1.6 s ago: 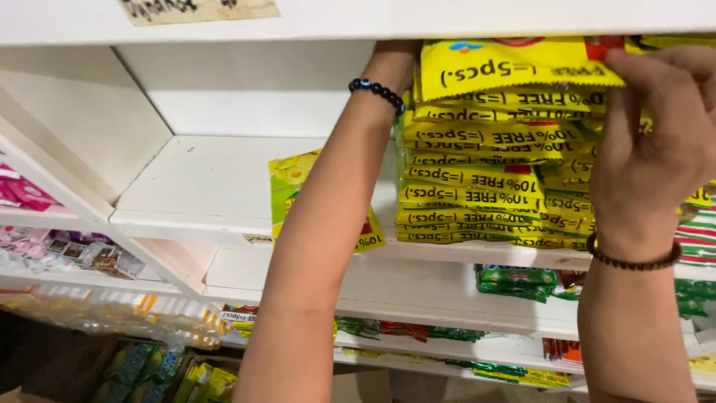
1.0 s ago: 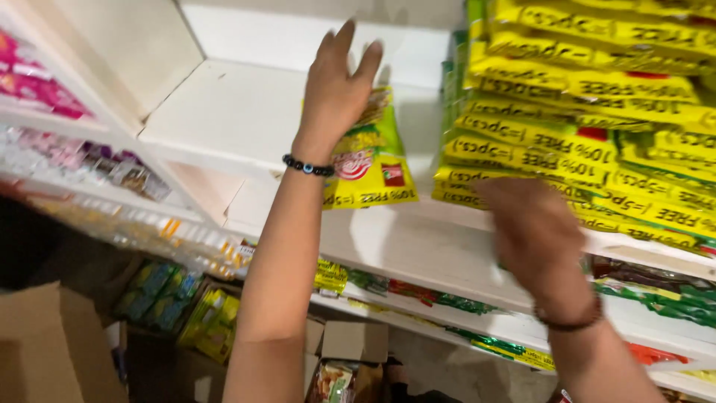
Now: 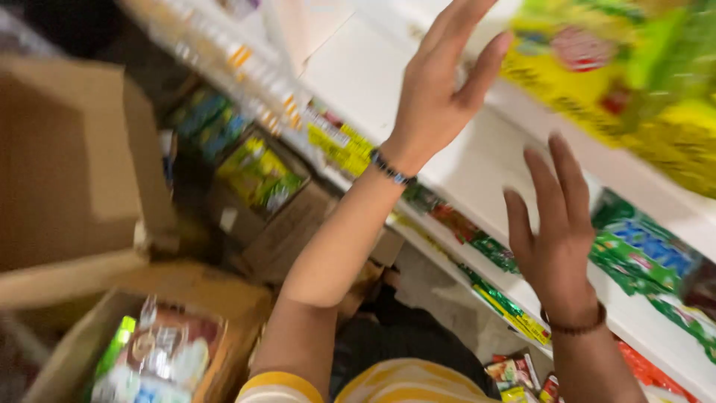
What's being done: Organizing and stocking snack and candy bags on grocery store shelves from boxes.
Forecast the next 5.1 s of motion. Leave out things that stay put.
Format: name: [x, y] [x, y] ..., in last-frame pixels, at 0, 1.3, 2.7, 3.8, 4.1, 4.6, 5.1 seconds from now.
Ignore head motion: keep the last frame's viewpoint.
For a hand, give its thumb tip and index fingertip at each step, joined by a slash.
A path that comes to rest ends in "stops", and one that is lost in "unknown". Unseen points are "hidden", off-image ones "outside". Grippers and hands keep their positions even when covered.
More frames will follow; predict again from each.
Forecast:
bunch of yellow pineapple candy bags: [257, 174] [257, 174] [257, 174] [252, 182] [239, 180] [237, 159] [242, 183]
left hand: [497, 52]/[493, 5] [287, 234]/[283, 230] [266, 221]/[271, 222] [263, 199]/[270, 203] [261, 211]/[267, 217] [253, 187]/[249, 182] [261, 207]/[248, 198]
right hand: [501, 188]/[525, 149] [360, 218]/[353, 211] [283, 194]/[283, 189] [277, 188]/[279, 182] [262, 196]/[261, 191] [284, 165]/[283, 154] [299, 182]/[299, 164]

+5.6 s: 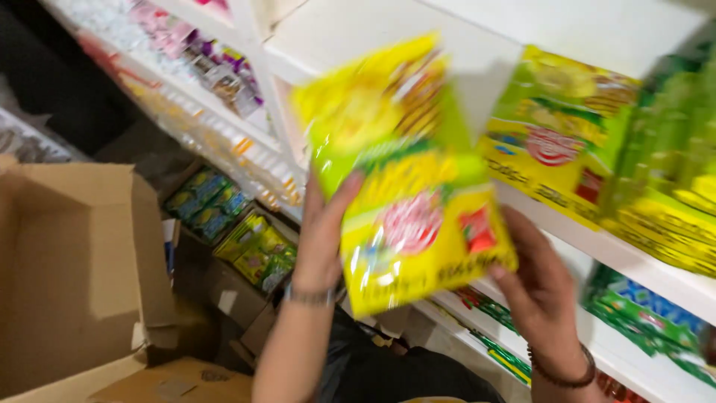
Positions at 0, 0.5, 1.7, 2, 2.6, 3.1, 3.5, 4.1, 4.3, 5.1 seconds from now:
bunch of yellow pineapple candy bags: [403, 179] [575, 119] hidden hidden hidden hidden hidden hidden hidden hidden
bunch of yellow pineapple candy bags: [253, 249] [253, 249] [253, 249] [253, 249] [253, 249] [253, 249] [253, 259] [240, 265] [252, 270] [265, 287]
left hand: [359, 179]/[341, 138] [536, 81]/[521, 52] [296, 266]/[296, 263] [280, 291]/[278, 293] [263, 290]/[259, 293] [276, 275]/[268, 273] [280, 277]/[273, 277] [261, 298]/[245, 301] [258, 296]/[258, 296] [274, 303]/[264, 300]
right hand: [480, 277]/[494, 215] [574, 261]/[624, 225] [322, 263]/[318, 257] [299, 275]/[295, 269] [289, 262]/[288, 259] [293, 262]/[295, 257] [282, 258]/[285, 260] [276, 286]/[267, 275] [292, 281]/[282, 270] [304, 269]/[307, 265]

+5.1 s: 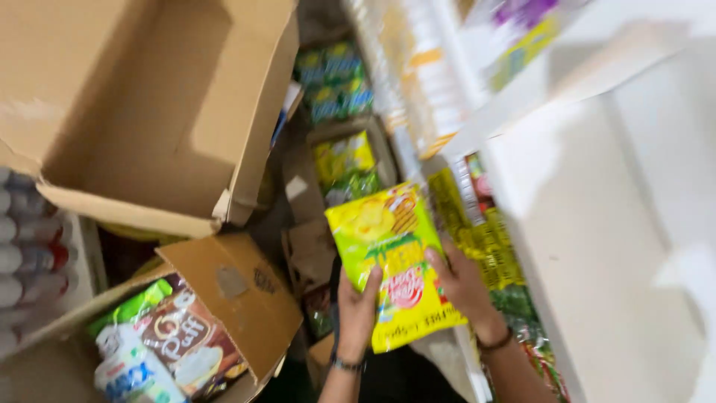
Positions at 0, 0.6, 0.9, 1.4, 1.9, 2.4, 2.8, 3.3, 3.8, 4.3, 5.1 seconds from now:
bunch of yellow pineapple candy bags: [396, 266] outside hidden outside outside stops
bunch of yellow pineapple candy bags: [343, 157] [343, 157] [343, 157] [343, 157] [343, 157] [343, 157] [343, 157] [343, 157] [343, 157] [338, 161] [343, 199]
left hand: [379, 271]/[367, 253] outside/[662, 343] unknown
right hand: [430, 254]/[430, 246] outside unknown

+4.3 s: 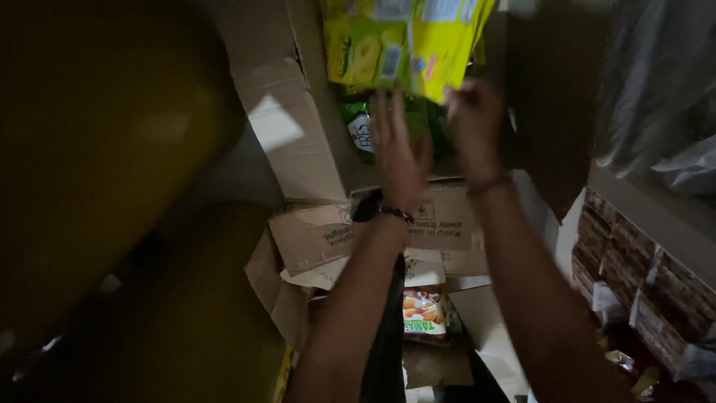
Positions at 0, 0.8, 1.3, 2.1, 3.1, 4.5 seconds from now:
bunch of yellow pineapple candy bags: [403, 43] outside hidden hidden hidden hidden
left hand: [419, 127]/[390, 93] [405, 390]/[393, 336] outside unknown
right hand: [450, 89]/[457, 89] [485, 361]/[476, 309] outside unknown

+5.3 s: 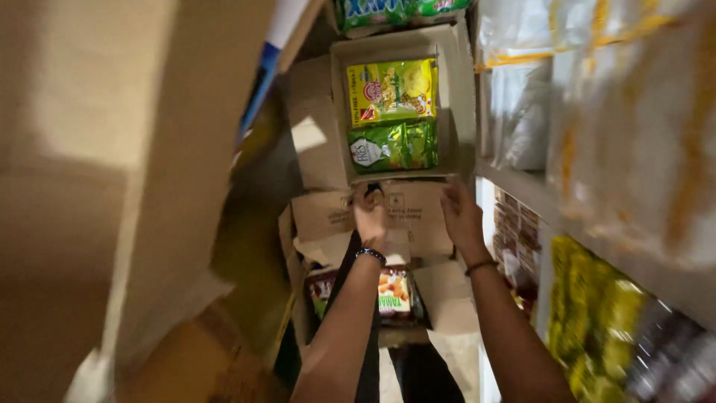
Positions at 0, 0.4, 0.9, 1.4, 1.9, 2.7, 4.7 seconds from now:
bunch of yellow pineapple candy bags: [390, 92] [390, 92] [394, 110] [384, 117] [410, 225] outside hidden
left hand: [376, 193]/[368, 184] [383, 152]/[376, 142] [409, 153]/[399, 133] [380, 143]/[389, 143] [394, 237]/[401, 226] outside unknown
right hand: [443, 197]/[451, 179] [421, 144]/[431, 134] [425, 114]/[437, 103] [393, 141]/[408, 120] [423, 273]/[428, 255] outside unknown

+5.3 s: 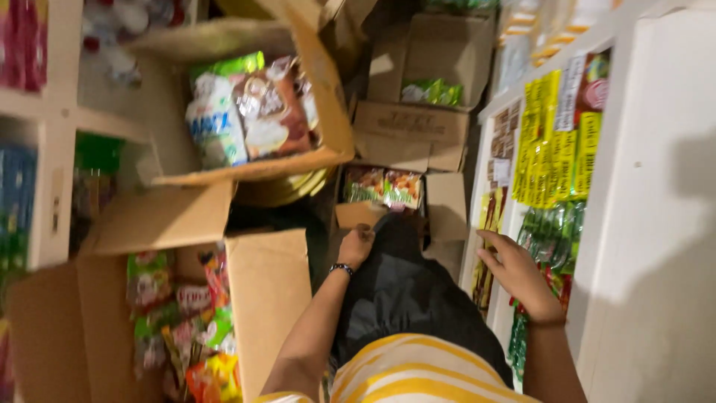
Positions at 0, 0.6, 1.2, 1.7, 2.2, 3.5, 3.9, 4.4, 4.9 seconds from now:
large cardboard box of assorted candy: [179, 308] [179, 308] [180, 331] [183, 335] [182, 331] [195, 277] hidden hidden hidden
left hand: [374, 232]/[369, 228] [357, 288]/[351, 279] [303, 308]/[291, 296] [298, 311]/[282, 298] [309, 301]/[297, 287] [364, 263]/[358, 258] [376, 196]/[369, 190] [371, 232]/[367, 229] [356, 203]/[341, 193]
right hand: [478, 251]/[479, 231] [475, 288]/[476, 286] [469, 297]/[471, 293] [473, 303]/[473, 301] [469, 302]/[470, 297] [442, 252]/[438, 248] [406, 203]/[410, 195] [406, 230]/[408, 229] [400, 192]/[408, 183]

